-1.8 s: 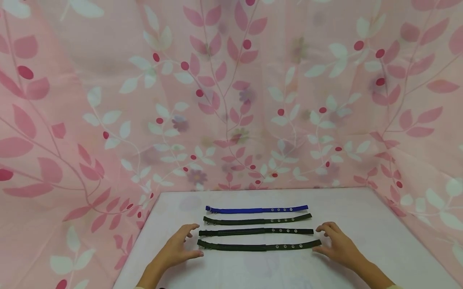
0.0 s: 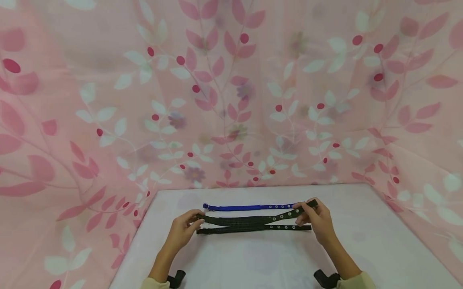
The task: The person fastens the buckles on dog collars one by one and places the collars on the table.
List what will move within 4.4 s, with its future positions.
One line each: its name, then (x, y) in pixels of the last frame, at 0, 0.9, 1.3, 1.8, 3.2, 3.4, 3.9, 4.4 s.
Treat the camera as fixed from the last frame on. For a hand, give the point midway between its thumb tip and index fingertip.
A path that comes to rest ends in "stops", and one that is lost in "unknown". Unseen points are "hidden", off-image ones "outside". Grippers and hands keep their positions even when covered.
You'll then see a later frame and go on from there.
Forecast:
dark green dog collar: (256, 221) (249, 229) (251, 238) (252, 237) (253, 243) (254, 245) stops
left hand: (203, 219) (213, 207) (215, 210) (212, 204) (223, 209) (227, 211) (233, 213) (237, 215)
right hand: (301, 206) (276, 208) (272, 208) (273, 206) (262, 215) (261, 217) (256, 218) (254, 221)

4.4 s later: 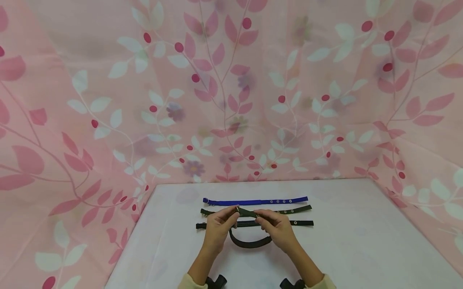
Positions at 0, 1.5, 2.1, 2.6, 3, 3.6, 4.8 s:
dark green dog collar: (254, 244) (251, 245) (251, 244) (251, 250) (252, 253) (253, 257) (247, 253)
left hand: (238, 211) (238, 215) (236, 213) (239, 214) (243, 216) (248, 222) (244, 216)

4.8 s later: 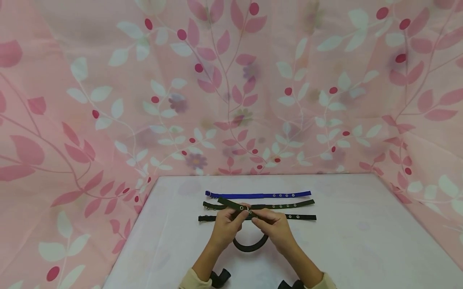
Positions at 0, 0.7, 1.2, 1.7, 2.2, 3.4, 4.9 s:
dark green dog collar: (250, 248) (250, 249) (249, 245) (249, 246) (249, 238) (248, 249) (247, 241)
left hand: (247, 211) (249, 214) (245, 210) (250, 214) (257, 223) (259, 222) (248, 212)
right hand: (250, 217) (249, 217) (251, 216) (251, 215) (248, 215) (256, 212) (259, 202)

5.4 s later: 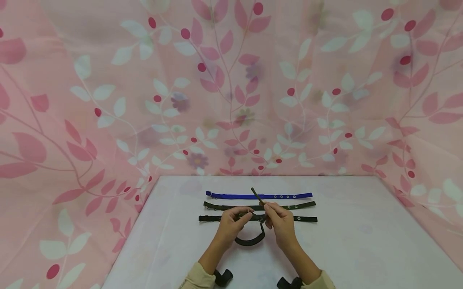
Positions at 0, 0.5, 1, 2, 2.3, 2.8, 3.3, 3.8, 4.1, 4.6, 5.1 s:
dark green dog collar: (248, 243) (246, 236) (241, 228) (244, 229) (243, 233) (245, 235) (247, 241) (248, 242) (248, 243) (248, 240) (248, 239)
left hand: (251, 214) (247, 210) (244, 209) (249, 216) (246, 212) (247, 211) (249, 214) (246, 208) (243, 206) stops
right hand: (262, 205) (261, 204) (254, 215) stops

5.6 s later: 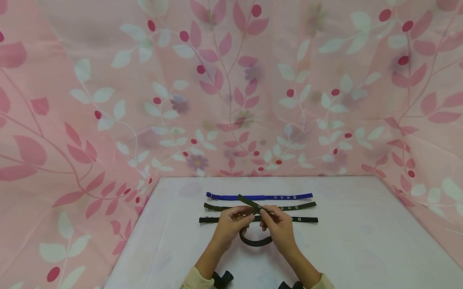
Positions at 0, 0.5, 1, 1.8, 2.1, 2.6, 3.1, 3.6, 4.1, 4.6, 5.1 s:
right hand: (258, 212) (258, 211) (258, 209) (260, 207) (259, 207) (259, 210) (261, 208) (259, 215) (259, 221) (262, 228) (256, 220)

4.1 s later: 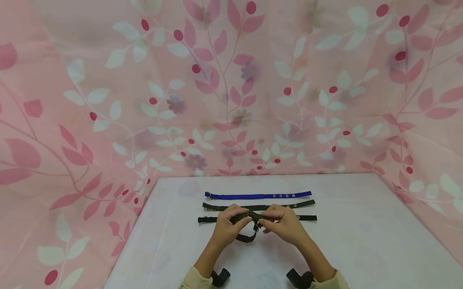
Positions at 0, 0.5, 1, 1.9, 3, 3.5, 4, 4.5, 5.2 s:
dark green dog collar: (245, 238) (246, 239) (245, 238) (250, 241) (253, 242) (256, 235) (256, 238) (250, 234) (239, 234)
left hand: (250, 218) (254, 222) (251, 220) (249, 214) (245, 209) (239, 206) (250, 213) (241, 207) (229, 221)
right hand: (257, 221) (260, 228) (254, 220) (253, 216) (258, 210) (261, 207) (260, 209) (251, 211) (241, 223)

